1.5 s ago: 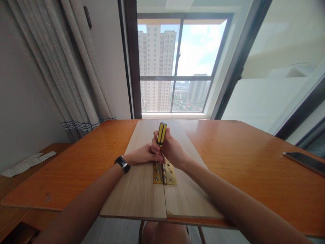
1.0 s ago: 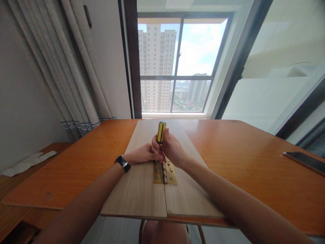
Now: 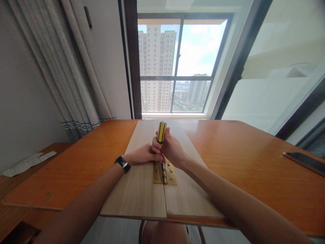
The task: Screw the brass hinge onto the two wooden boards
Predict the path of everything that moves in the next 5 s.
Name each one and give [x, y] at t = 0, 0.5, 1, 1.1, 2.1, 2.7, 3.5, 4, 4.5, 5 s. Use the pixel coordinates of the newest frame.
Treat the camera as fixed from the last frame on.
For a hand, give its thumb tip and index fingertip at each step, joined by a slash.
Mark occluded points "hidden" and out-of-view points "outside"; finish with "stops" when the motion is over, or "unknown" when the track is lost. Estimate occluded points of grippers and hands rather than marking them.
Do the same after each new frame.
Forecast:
right hand: [165, 128]/[157, 137] [166, 126]/[155, 138] [169, 123]/[155, 137] [169, 123]/[157, 136] [161, 126]/[160, 146] [167, 125]/[158, 138] [171, 122]/[160, 135] [168, 124]/[157, 137] [168, 125]/[158, 136] [169, 124]/[156, 137]

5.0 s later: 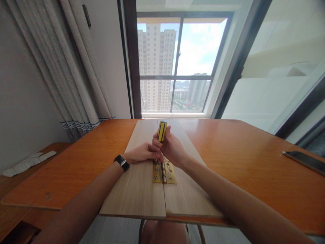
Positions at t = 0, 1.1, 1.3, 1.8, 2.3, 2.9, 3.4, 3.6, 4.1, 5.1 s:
right hand: [168, 123]/[155, 136] [167, 123]/[156, 139] [166, 123]/[158, 141] [169, 130]/[159, 135] [168, 137]/[157, 142] [166, 129]/[154, 133] [165, 127]/[154, 140] [164, 125]/[156, 141] [165, 126]/[156, 138] [166, 122]/[157, 136]

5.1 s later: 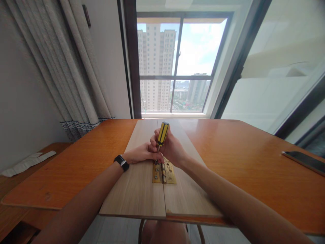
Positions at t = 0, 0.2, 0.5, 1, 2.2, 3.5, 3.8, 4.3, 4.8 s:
right hand: [166, 122]/[157, 136] [168, 123]/[157, 136] [169, 124]/[156, 137] [168, 124]/[155, 137] [165, 123]/[158, 139] [162, 130]/[157, 135] stops

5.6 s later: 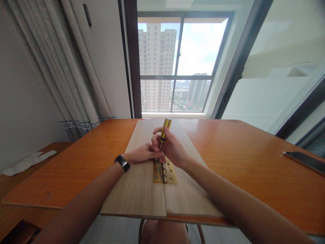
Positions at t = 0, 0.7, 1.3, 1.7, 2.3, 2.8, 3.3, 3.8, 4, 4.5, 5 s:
right hand: [163, 128]/[155, 133] [166, 126]/[158, 129] [168, 124]/[160, 131] [166, 125]/[157, 129] [163, 127]/[157, 125] [164, 126]/[154, 128] [161, 129]/[156, 126] [165, 125]/[158, 127] [166, 125]/[157, 126] [160, 128]/[163, 120] [161, 128]/[155, 127]

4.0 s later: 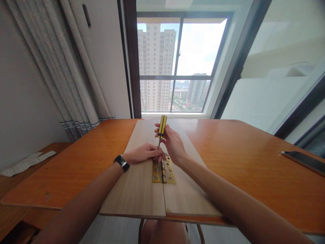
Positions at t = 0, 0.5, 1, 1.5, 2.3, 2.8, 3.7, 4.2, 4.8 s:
yellow and black screwdriver: [161, 134] [161, 133] [159, 133] [160, 132] [159, 132] [162, 132] [172, 126] stops
small metal screw: [156, 163] [156, 163] [156, 163] [156, 163] [156, 163] [156, 162] [157, 158] [158, 155] [159, 151]
left hand: [164, 153]/[165, 163] [164, 156]/[162, 163] [165, 156]/[162, 163] [166, 160]/[165, 161] [162, 161]/[165, 163] [158, 167]/[168, 164] [163, 155]/[168, 155] [157, 143]/[157, 143] [159, 150]/[161, 148]
right hand: [165, 125]/[156, 126] [159, 128]/[162, 120] [160, 128]/[154, 127] [157, 131]/[156, 125] [157, 133]/[155, 128] [162, 131]/[159, 128] [172, 125]/[172, 124] stops

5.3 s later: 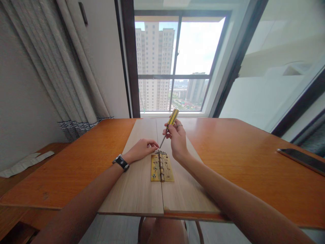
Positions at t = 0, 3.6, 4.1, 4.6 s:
yellow and black screwdriver: [170, 125] [152, 146] [153, 148] [153, 145]
right hand: [169, 125]/[169, 122] [155, 141]/[149, 150] [154, 136]/[151, 157] [155, 134]/[150, 148]

